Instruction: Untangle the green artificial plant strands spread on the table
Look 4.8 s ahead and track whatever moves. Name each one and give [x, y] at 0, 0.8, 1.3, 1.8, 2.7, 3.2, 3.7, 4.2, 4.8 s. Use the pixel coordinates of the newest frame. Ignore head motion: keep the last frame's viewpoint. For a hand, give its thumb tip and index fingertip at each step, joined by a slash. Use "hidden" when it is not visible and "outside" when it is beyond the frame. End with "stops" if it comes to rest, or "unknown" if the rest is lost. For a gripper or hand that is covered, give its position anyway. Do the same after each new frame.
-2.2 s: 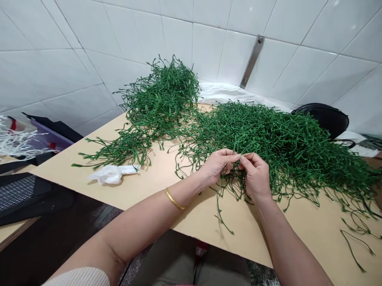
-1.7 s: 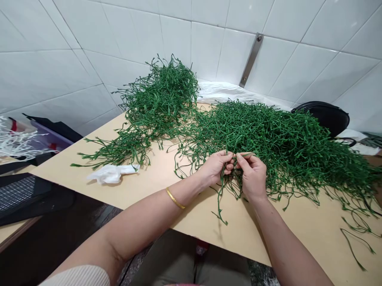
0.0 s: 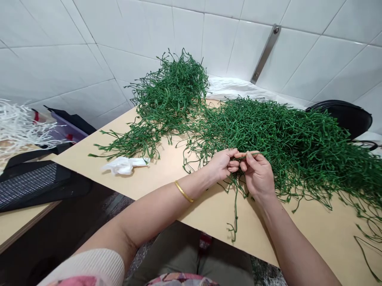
left hand: [238, 151]/[237, 154] [240, 144]/[238, 151] [250, 151]/[246, 159] [246, 147]/[249, 154] [255, 156]/[247, 167] [255, 158]/[253, 170] [254, 157]/[256, 166] [263, 175]/[263, 183] [253, 158]/[244, 157]
right hand: [248, 154]/[247, 157] [264, 151]/[261, 155] [253, 151]/[246, 157] [259, 150]/[248, 149] [258, 154]/[260, 161] [264, 154]/[265, 161] [276, 147]/[280, 141] [258, 150]/[252, 157] [255, 151]/[256, 158]

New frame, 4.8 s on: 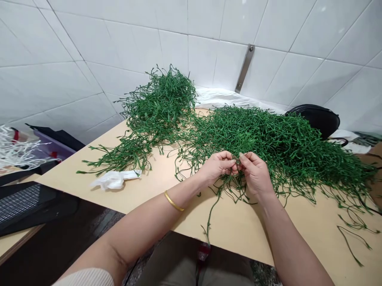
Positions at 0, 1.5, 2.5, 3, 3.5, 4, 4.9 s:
left hand: [239, 162]/[232, 161] [232, 161]/[224, 158] [235, 161]/[233, 165] [235, 159]/[235, 164] [235, 156]/[224, 158] [236, 159]/[226, 161] [235, 159]/[227, 159]
right hand: [240, 155]/[243, 161] [237, 159]/[239, 160] [240, 158]/[240, 157] [244, 156]/[246, 158] [243, 154]/[244, 153] [235, 158]/[237, 158] [234, 158]/[234, 157]

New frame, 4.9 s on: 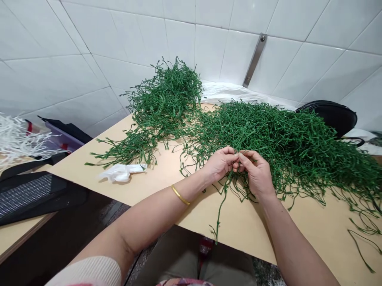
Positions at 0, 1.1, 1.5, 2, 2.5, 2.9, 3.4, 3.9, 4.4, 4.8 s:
green artificial plant strand: [227, 183] [228, 92] hidden hidden hidden hidden hidden hidden hidden hidden
green artificial plant strand: hidden [255, 164] [243, 152] [241, 158] [240, 160] [238, 162] [238, 164] [237, 164] stops
left hand: [243, 156]/[233, 155] [236, 113]/[230, 121] [240, 146]/[233, 151] [241, 157]/[235, 160] [240, 160]/[234, 161] [239, 159]/[234, 159] [238, 163]/[234, 162] [236, 161]/[232, 160] [235, 159]/[229, 158] [237, 162]/[232, 160]
right hand: [241, 155]/[241, 154] [249, 161]/[245, 160] [250, 159]/[247, 148] [242, 157]/[239, 156] [248, 153]/[244, 156] [240, 157]/[240, 157] [237, 159]/[239, 161] [237, 159]/[237, 161] [238, 158]/[237, 160] [237, 161]/[235, 163]

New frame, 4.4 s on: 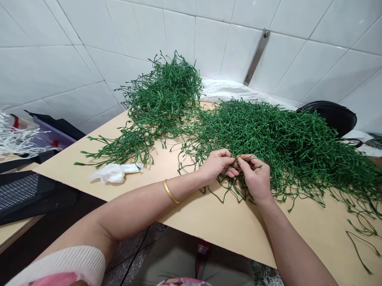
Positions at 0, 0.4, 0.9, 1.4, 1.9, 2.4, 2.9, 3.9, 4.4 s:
green artificial plant strand: [237, 164] [236, 164] [254, 164] [248, 152] [238, 162] [240, 162] [239, 169] [232, 169] [229, 173]
left hand: [236, 160]/[230, 159] [238, 163]/[232, 161] [250, 144]/[244, 142] [248, 141]/[244, 144] [245, 162]/[238, 162] [242, 162]/[236, 165] [243, 167]/[235, 168] [237, 161]/[230, 161] [236, 159]/[231, 159]
right hand: [239, 159]/[238, 161] [238, 162]/[236, 164] [254, 164]/[245, 155] [254, 159]/[250, 148] [240, 160]/[239, 159] [242, 159]/[240, 159] [241, 162]/[239, 165] [235, 166]/[234, 160] [240, 160]/[237, 162]

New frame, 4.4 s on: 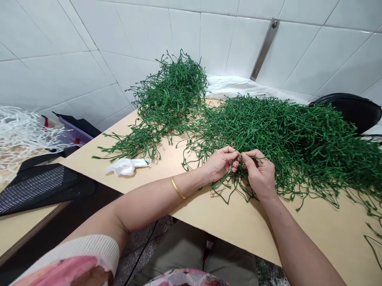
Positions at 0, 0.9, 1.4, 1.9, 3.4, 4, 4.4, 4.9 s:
green artificial plant strand: [233, 168] [232, 171] [236, 171] [233, 167] [234, 170] [236, 170] [232, 170] [225, 174]
left hand: [240, 154]/[235, 155] [238, 156]/[236, 156] [244, 156]/[237, 157] [241, 149]/[237, 150] [244, 156]/[243, 160] [241, 159]/[243, 157] [241, 156]/[239, 157] [243, 157]/[242, 155]
right hand: [244, 155]/[241, 158] [238, 158]/[235, 158] [247, 155]/[244, 164] [259, 157]/[253, 150] [246, 154]/[245, 151] [245, 155]/[244, 155] [246, 152]/[243, 157] [246, 151]/[247, 161]

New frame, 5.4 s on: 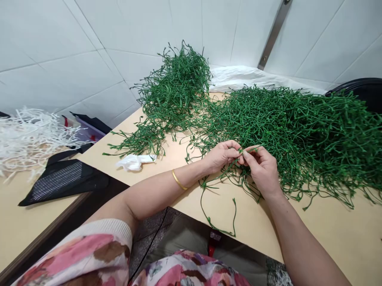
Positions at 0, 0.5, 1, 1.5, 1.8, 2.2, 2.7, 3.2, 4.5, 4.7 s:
green artificial plant strand: [224, 170] [229, 170] [230, 170] [232, 173] [225, 162] [231, 163] [232, 168] [218, 123] [239, 181] [234, 184]
left hand: [244, 154]/[239, 151] [244, 153]/[238, 151] [242, 150]/[240, 150] [240, 145]/[236, 144] [236, 129]/[231, 129] [239, 136]/[235, 137] [233, 134]/[234, 133] [220, 101]/[220, 104] [251, 145]/[244, 146] [242, 144]/[235, 145]
right hand: [244, 152]/[244, 153] [247, 149]/[243, 154] [249, 150]/[247, 158] [249, 152]/[251, 149] [235, 164]/[234, 159] [244, 161]/[240, 156] [245, 225]/[239, 199] [225, 198]/[220, 179] [251, 146]/[251, 148] [242, 154]/[236, 154]

